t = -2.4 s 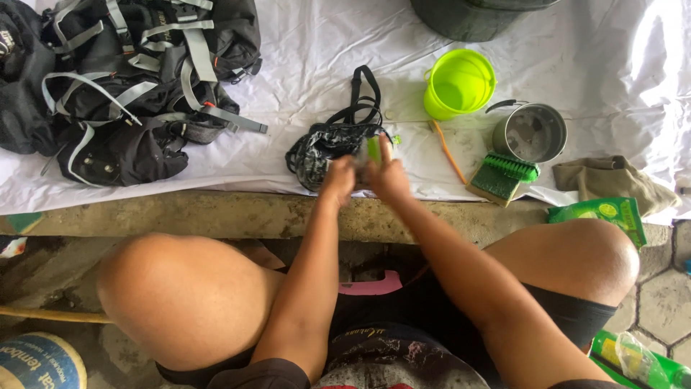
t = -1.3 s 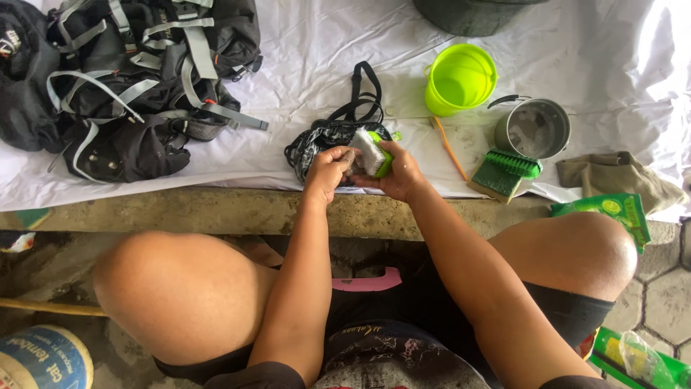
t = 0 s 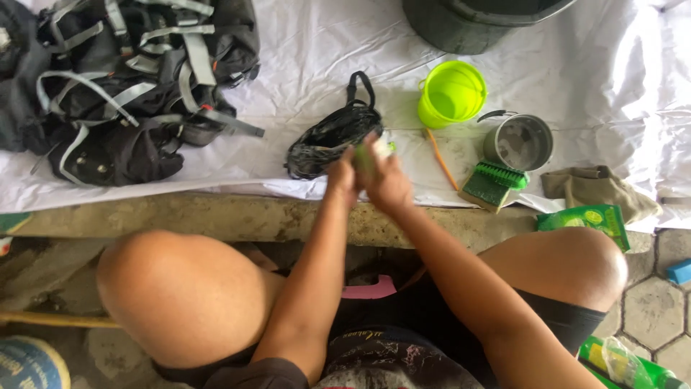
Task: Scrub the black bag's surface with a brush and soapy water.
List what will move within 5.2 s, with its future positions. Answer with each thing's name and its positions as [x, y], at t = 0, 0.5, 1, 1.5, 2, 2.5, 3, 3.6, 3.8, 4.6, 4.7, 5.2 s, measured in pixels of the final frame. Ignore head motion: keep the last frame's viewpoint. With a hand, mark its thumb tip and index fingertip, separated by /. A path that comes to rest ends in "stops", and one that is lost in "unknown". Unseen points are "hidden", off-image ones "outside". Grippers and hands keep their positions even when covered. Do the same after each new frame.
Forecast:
green and white scrub brush: [370, 155] [373, 147] [379, 141] [413, 129] [363, 160] [368, 150] [381, 131] [363, 180] [399, 166] [378, 148] [389, 138] [347, 164]
left hand: [360, 141]/[369, 155] [344, 133]/[363, 134] [341, 138]/[360, 138] [337, 138]/[355, 135] [335, 137]/[355, 135] [369, 136]/[372, 150] [376, 137]/[380, 148] [344, 142]/[360, 142] [339, 139]/[359, 136] [358, 148]/[360, 155] [357, 151]/[357, 156] [362, 176]/[362, 171]
right hand: [358, 173]/[365, 141] [360, 164]/[377, 131] [360, 163]/[375, 129] [395, 136]/[421, 105] [359, 169]/[370, 139] [357, 160]/[369, 129] [364, 156]/[374, 123] [351, 194]/[351, 157] [383, 176]/[389, 146] [360, 161]/[369, 128] [368, 151]/[381, 123] [344, 173]/[345, 145]

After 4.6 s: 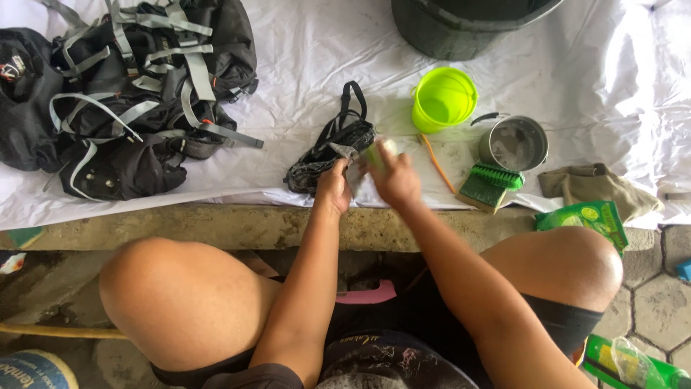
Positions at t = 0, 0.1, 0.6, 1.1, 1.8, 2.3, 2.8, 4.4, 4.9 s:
small black sling bag: [327, 155] [328, 155] [330, 158] [330, 162] [336, 159] [335, 156] [335, 155] [333, 154] [348, 164]
green and white scrub brush: [377, 155] [387, 145] [348, 171] [379, 157] [380, 159] [376, 161] [374, 164] [373, 149] [381, 164]
left hand: [358, 155]/[360, 162] [357, 159]/[358, 163] [363, 183]/[363, 177] [369, 199]/[366, 189] [359, 151]/[368, 166] [364, 147]/[372, 165] [357, 145]/[368, 161] [362, 161]/[357, 165] [331, 171]/[332, 183]
right hand: [360, 168]/[368, 136] [367, 157]/[379, 130] [344, 180]/[344, 153] [380, 147]/[385, 133] [373, 171]/[381, 143] [368, 173]/[379, 143] [361, 176]/[370, 146] [374, 154]/[379, 126] [376, 159]/[381, 142]

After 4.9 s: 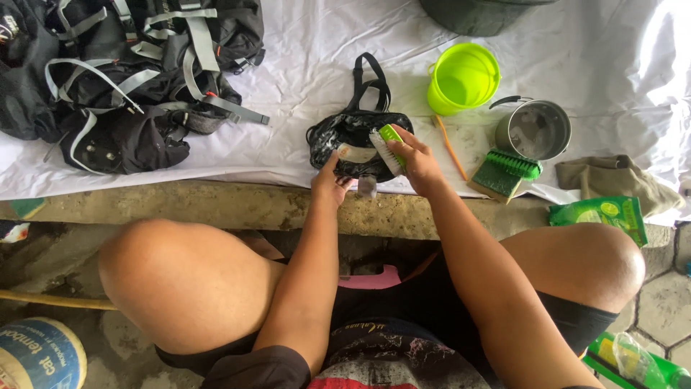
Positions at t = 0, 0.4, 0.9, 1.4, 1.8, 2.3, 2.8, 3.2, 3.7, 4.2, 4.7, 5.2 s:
small black sling bag: [354, 146] [371, 122] [368, 122] [365, 126] [374, 130] [360, 124] [365, 135] [370, 157] [373, 150] [372, 144] [371, 152] [384, 138]
green and white scrub brush: [390, 148] [367, 147] [372, 143] [396, 123] [389, 129] [397, 115] [372, 127] [388, 118] [395, 116] [358, 144] [393, 119] [378, 138]
left hand: [336, 153]/[337, 165] [347, 136]/[359, 134] [327, 122]/[352, 124] [325, 121]/[351, 119] [332, 117]/[359, 124] [339, 126]/[356, 126] [346, 123]/[364, 130] [349, 111]/[373, 130] [360, 116]/[378, 126] [333, 114]/[370, 121] [378, 117]/[369, 108] [347, 121]/[367, 125]
right hand: [385, 143]/[390, 124] [382, 138]/[390, 135] [358, 155]/[373, 120] [377, 142]/[401, 107] [371, 140]/[392, 103] [378, 140]/[392, 108] [358, 144]/[374, 103] [373, 133]/[386, 97] [380, 137]/[397, 104] [347, 164]/[358, 123] [374, 139]/[392, 104] [364, 151]/[382, 115]

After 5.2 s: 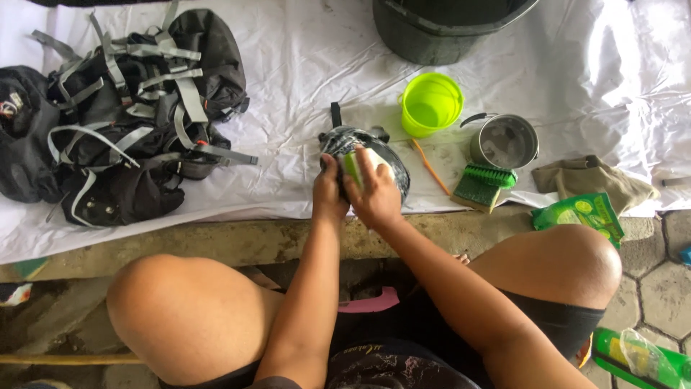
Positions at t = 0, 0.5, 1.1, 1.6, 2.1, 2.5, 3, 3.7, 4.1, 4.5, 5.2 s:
small black sling bag: [364, 166] [346, 169] [363, 183] [361, 177] [370, 153] [353, 176] [354, 181] [363, 202] [361, 204] [359, 195] [346, 169]
green and white scrub brush: [358, 168] [400, 158] [396, 143] [487, 144] [441, 109] [371, 162] [374, 154] [337, 210] [334, 211] [339, 203] [361, 174]
left hand: [328, 155]/[348, 156] [315, 175]/[321, 163] [322, 202]/[319, 190] [339, 169]/[332, 173] [343, 152]/[340, 150] [346, 162]/[351, 169] [331, 163]/[337, 164] [321, 208]/[318, 214] [319, 208]/[319, 211] [328, 195]/[320, 210] [325, 174]/[318, 177]
right hand: [347, 180]/[360, 146] [403, 154]/[404, 144] [395, 147]/[403, 122] [478, 149]/[492, 142] [449, 109]/[458, 92] [364, 180]/[369, 151] [362, 176]/[368, 148] [333, 218]/[334, 196] [324, 225]/[325, 202] [333, 216]/[337, 190] [349, 188]/[362, 159]

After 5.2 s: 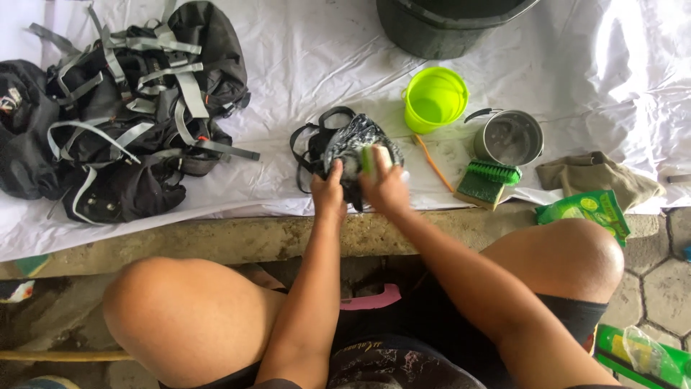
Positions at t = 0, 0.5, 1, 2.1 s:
small black sling bag: [358, 155] [352, 160] [353, 171] [358, 169]
green and white scrub brush: [374, 160] [375, 154] [399, 169] [414, 173]
left hand: [338, 160]/[329, 163] [349, 175]/[329, 163] stops
right hand: [361, 174]/[374, 145] [361, 174]/[377, 136] [385, 177]/[398, 163] [379, 183]/[377, 171]

